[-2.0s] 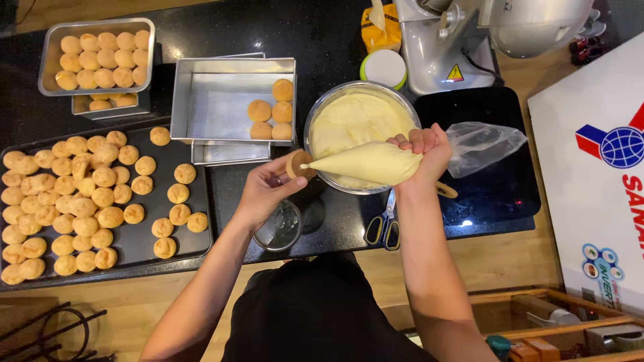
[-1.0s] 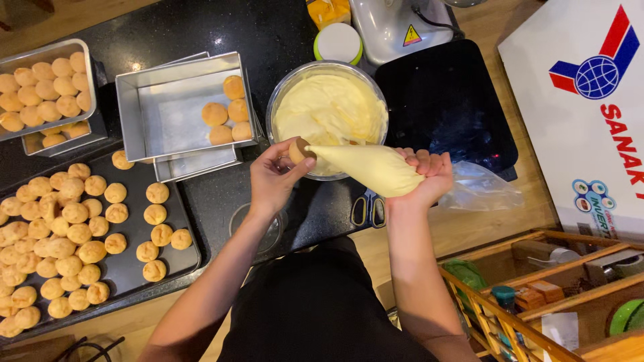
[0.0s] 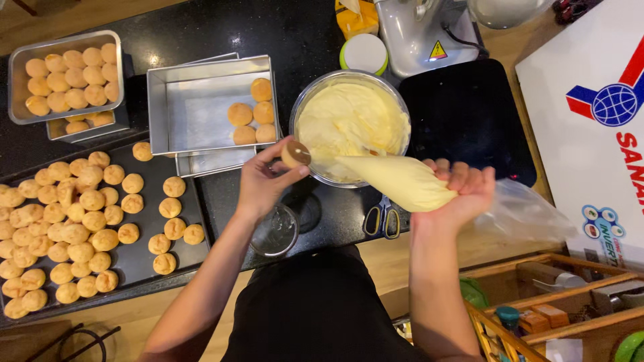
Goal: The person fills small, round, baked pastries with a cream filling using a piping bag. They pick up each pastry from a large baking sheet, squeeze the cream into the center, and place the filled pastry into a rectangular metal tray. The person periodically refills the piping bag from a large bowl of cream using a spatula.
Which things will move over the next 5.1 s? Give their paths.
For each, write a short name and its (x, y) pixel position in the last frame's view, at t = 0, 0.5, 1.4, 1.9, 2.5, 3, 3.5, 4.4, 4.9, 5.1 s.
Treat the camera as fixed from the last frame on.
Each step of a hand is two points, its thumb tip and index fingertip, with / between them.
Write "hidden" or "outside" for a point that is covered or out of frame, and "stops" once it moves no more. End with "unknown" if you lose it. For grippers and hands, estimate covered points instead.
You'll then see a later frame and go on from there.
cream-filled piping bag: (413, 184) (388, 178) (373, 166) (304, 123) (324, 139) (354, 129) (368, 147) (407, 159) (417, 188) (429, 180)
small round pastry: (296, 155) (301, 161) (231, 97) (222, 94) stops
small round pastry: (132, 203) (132, 203) (132, 203) (132, 203) (132, 203) (132, 203) (132, 203) (145, 202) (153, 197) (141, 201)
left hand: (305, 171)/(293, 139) (308, 177)/(300, 144) (229, 88)/(220, 76) (291, 72)/(326, 85) (341, 110)/(345, 148) (353, 164)/(321, 115) (353, 175)/(352, 118) (140, 200)/(130, 198) (162, 195)/(145, 193) (144, 196)/(125, 196)
right hand: (492, 168)/(465, 195) (463, 164)/(436, 187) (465, 143)/(422, 172) (307, 134)/(301, 126) (308, 144)/(332, 111) (400, 93)/(366, 109) (409, 113)/(400, 132) (472, 163)/(431, 150) (477, 201)/(445, 195) (505, 198)/(464, 193)

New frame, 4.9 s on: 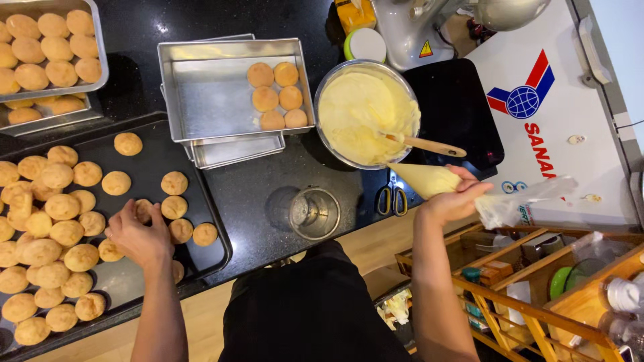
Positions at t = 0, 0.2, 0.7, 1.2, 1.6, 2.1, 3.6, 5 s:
cream-filled piping bag: (438, 182) (448, 175) (443, 150) (445, 148) (437, 143) (431, 142) (457, 150) (445, 166)
small round pastry: (143, 210) (133, 215) (357, 146) (364, 152) (356, 152) (354, 156) (387, 147) (389, 151)
left hand: (157, 207)/(134, 206) (142, 208)/(115, 210) (340, 151)/(351, 138) (351, 158)/(355, 139) (348, 158)/(347, 138) (350, 161)/(346, 141) (392, 152)/(387, 140) (390, 152)/(390, 143)
right hand: (494, 188)/(461, 187) (510, 185)/(479, 183) (504, 135)/(484, 157) (519, 124)/(485, 148) (505, 110)/(476, 138) (493, 111)/(468, 137) (518, 135)/(494, 150) (497, 162)/(476, 171)

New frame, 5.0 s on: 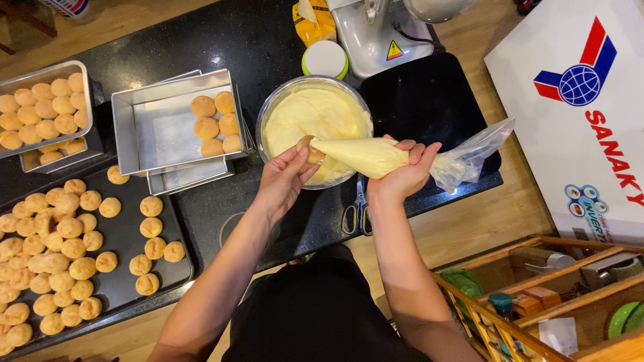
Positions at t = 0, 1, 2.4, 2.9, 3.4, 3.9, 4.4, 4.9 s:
cream-filled piping bag: (377, 158) (380, 177) (358, 161) (363, 160) (377, 178) (385, 168) (323, 134) (265, 141)
small round pastry: (310, 149) (282, 138) (286, 153) (292, 154) (253, 142) (197, 153) (185, 155) (185, 155)
left hand: (303, 150)/(313, 140) (264, 137)/(284, 131) (283, 153)/(285, 141) (286, 156)/(293, 144) (249, 148)/(251, 133) (194, 144)/(191, 146) (90, 197)/(86, 197) (112, 205)/(112, 205)
right hand: (442, 148)/(413, 161) (445, 174)/(414, 184) (420, 135)/(391, 159) (433, 145)/(403, 163) (435, 175)/(405, 176) (453, 160)/(416, 170) (374, 102)/(352, 128) (301, 93)/(283, 130)

